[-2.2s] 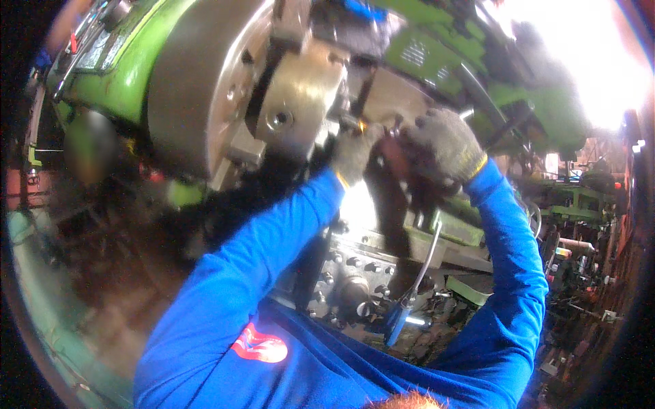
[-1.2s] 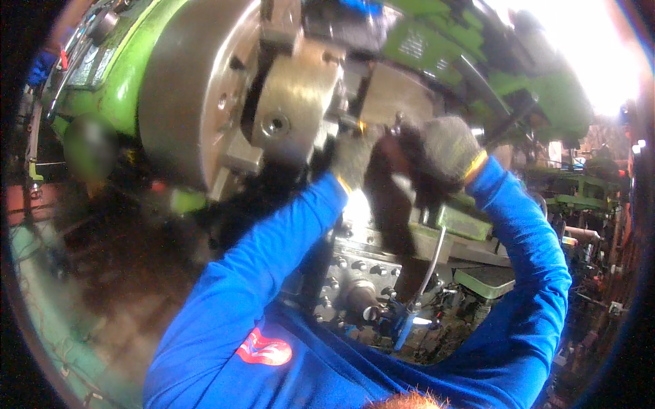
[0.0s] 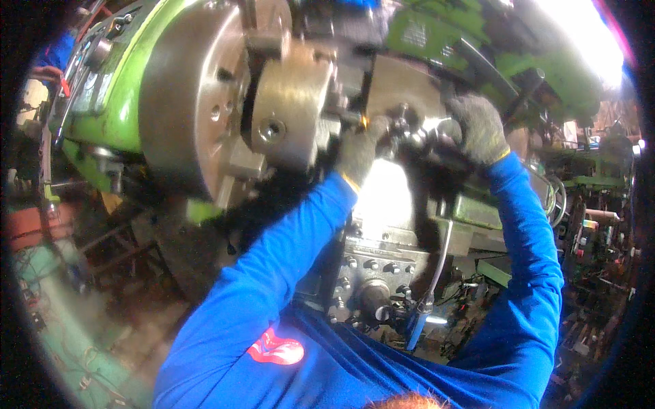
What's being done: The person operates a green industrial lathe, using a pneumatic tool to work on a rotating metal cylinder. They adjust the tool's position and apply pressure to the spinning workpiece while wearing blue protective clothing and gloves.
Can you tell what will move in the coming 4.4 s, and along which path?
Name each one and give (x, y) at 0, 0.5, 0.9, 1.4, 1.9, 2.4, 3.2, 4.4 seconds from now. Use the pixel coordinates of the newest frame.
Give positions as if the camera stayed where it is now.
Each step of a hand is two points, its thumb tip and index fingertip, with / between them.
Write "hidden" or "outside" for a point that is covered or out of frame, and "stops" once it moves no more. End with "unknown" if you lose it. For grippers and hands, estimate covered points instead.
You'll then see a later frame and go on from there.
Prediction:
left hand: (383, 126)/(393, 125) (392, 165)/(390, 142) (415, 132)/(411, 127) (413, 132)/(414, 131) (444, 101)/(436, 82) (429, 133)/(433, 115) (447, 118)/(442, 116) (434, 121)/(433, 115)
right hand: (445, 131)/(455, 115) (440, 128)/(452, 105) (443, 137)/(454, 105) (443, 136)/(453, 101) (430, 120)/(450, 103) (433, 108)/(447, 104) (441, 117)/(453, 101) (463, 71)/(457, 75)

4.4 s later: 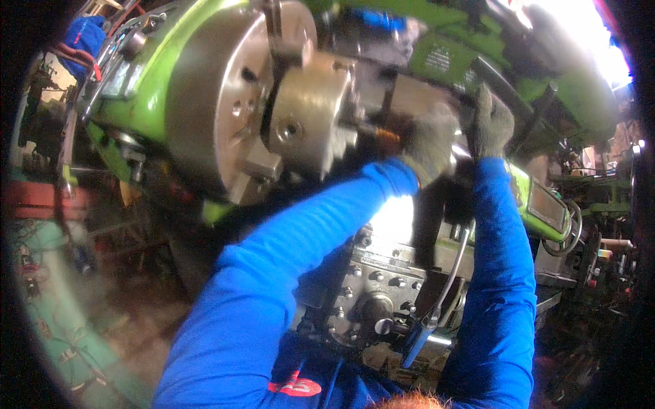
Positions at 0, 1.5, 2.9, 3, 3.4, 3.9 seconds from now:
dark L-shaped hex key: hidden (439, 122) (482, 134) stops
left hand: (449, 138)/(448, 131) (415, 157)/(422, 135) (391, 154)/(394, 148) (393, 155)/(396, 151) (390, 155)/(393, 153) (386, 158)/(391, 148)
right hand: (477, 86)/(472, 92) (446, 113)/(451, 99) (506, 159)/(511, 151) stops

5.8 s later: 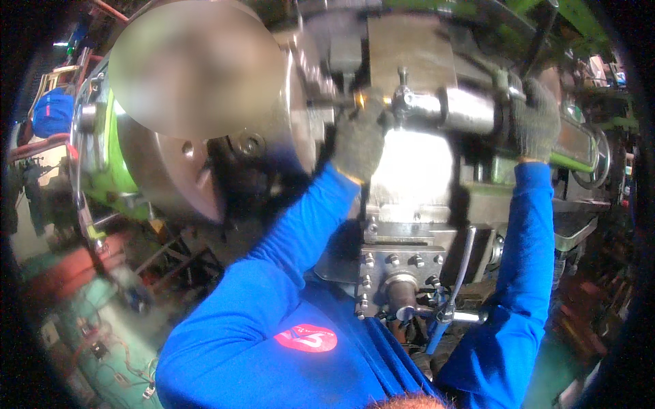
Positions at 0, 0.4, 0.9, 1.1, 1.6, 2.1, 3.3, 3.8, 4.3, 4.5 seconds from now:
dark L-shaped hex key: (479, 62) (477, 63) (478, 63) (480, 63) (482, 64) (483, 65) (404, 54) (404, 67) stops
left hand: (378, 114)/(381, 100) (377, 112)/(384, 101) (380, 116)/(383, 103) (385, 119)/(387, 105) (383, 119)/(384, 113) (392, 134)/(393, 121) (402, 117)/(402, 99) (388, 113)/(387, 97) (391, 118)/(395, 102) (392, 123)/(396, 106)
right hand: (519, 93)/(524, 82) (516, 92)/(524, 84) (516, 86)/(523, 86) (518, 89)/(526, 87) (515, 91)/(524, 81) (519, 91)/(527, 82) (416, 53)/(398, 52) (413, 67)/(402, 63) (403, 67)/(395, 64) (403, 67)/(394, 67)

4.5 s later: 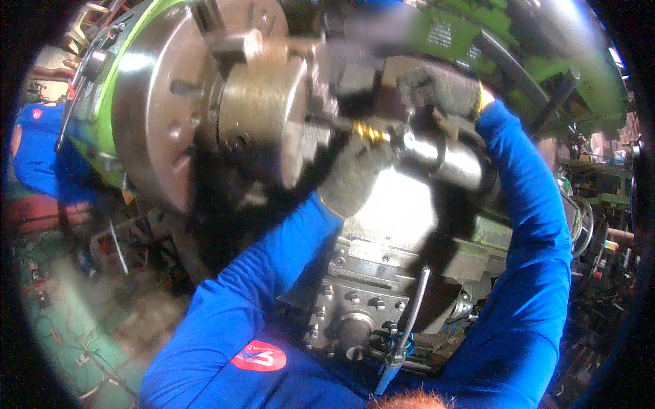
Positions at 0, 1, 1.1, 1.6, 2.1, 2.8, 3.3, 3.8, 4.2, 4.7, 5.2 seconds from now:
dark L-shaped hex key: (412, 109) (427, 86) (429, 86) (416, 101) (415, 104) (389, 42) (436, 29) (423, 73) (415, 97) (413, 111) (411, 111)
left hand: (385, 159)/(393, 144) (387, 153)/(388, 127) (390, 154)/(391, 127) (386, 152)/(389, 128) (383, 154)/(390, 133) (385, 151)/(391, 132) (384, 152)/(390, 132) (386, 156)/(395, 140) (384, 139)/(391, 131) (389, 157)/(389, 128) (381, 134)/(396, 131)
right hand: (412, 108)/(402, 105) (458, 83)/(448, 78) (469, 76)/(456, 67) (383, 68)/(369, 54) (389, 67)/(380, 59) (403, 62)/(391, 52) (548, 29)/outside (438, 79)/(426, 65) (415, 97)/(407, 99) (418, 108)/(415, 108) (414, 108)/(403, 103)

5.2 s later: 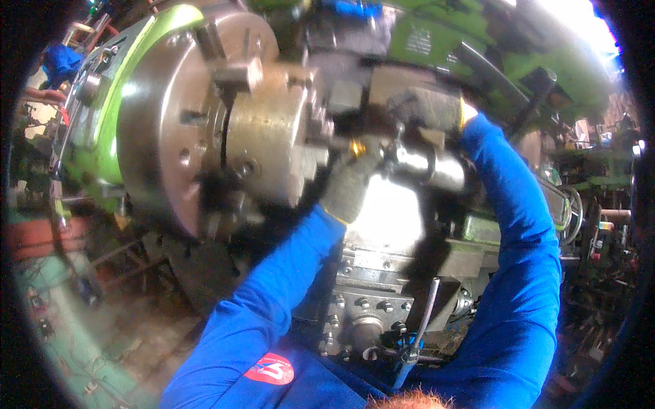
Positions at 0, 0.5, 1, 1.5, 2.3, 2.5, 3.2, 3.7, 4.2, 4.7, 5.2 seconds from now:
dark L-shaped hex key: (399, 125) (397, 129) (395, 128) (396, 125) (382, 116) (382, 116) (391, 118) (390, 119) (394, 121) stops
left hand: (373, 150)/(387, 145) (375, 153)/(380, 146) (377, 156)/(380, 147) (371, 149)/(377, 142) (370, 162)/(374, 149) (371, 160)/(376, 145) (371, 167)/(375, 145) (367, 167)/(369, 150) (387, 190)/(391, 188) (385, 192)/(392, 186) (393, 191)/(393, 190)
right hand: (402, 121)/(391, 117) (409, 124)/(397, 121) (404, 129)/(394, 126) (412, 132)/(389, 124) (389, 133)/(390, 129) (397, 134)/(388, 128) (400, 131)/(390, 123) stops

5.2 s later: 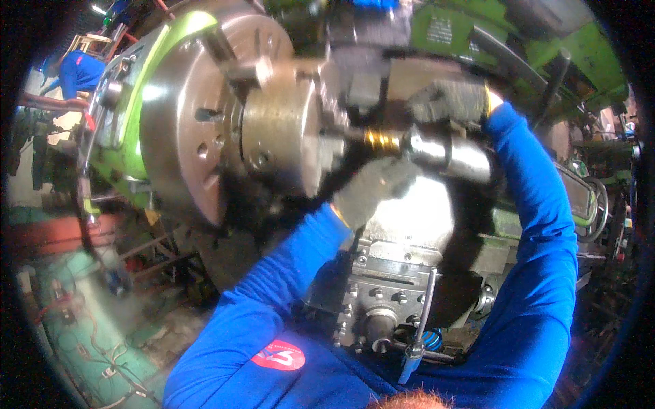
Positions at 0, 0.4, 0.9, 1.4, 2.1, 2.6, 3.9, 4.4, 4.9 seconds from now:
left hand: (411, 180)/(411, 180) (397, 190)/(408, 172) (381, 174)/(393, 172) (378, 193)/(387, 186) (374, 304)/(377, 261) (354, 267)/(337, 251) (336, 263)/(320, 249) (363, 260)/(350, 243) (357, 273)/(346, 265)
right hand: (416, 115)/(409, 109) (424, 117)/(406, 115) (414, 120)/(402, 119) (419, 117)/(404, 119) (594, 145)/(596, 115) (562, 157)/(561, 143) (565, 170)/(565, 151) (479, 225)/(466, 218) (384, 168)/(384, 164)

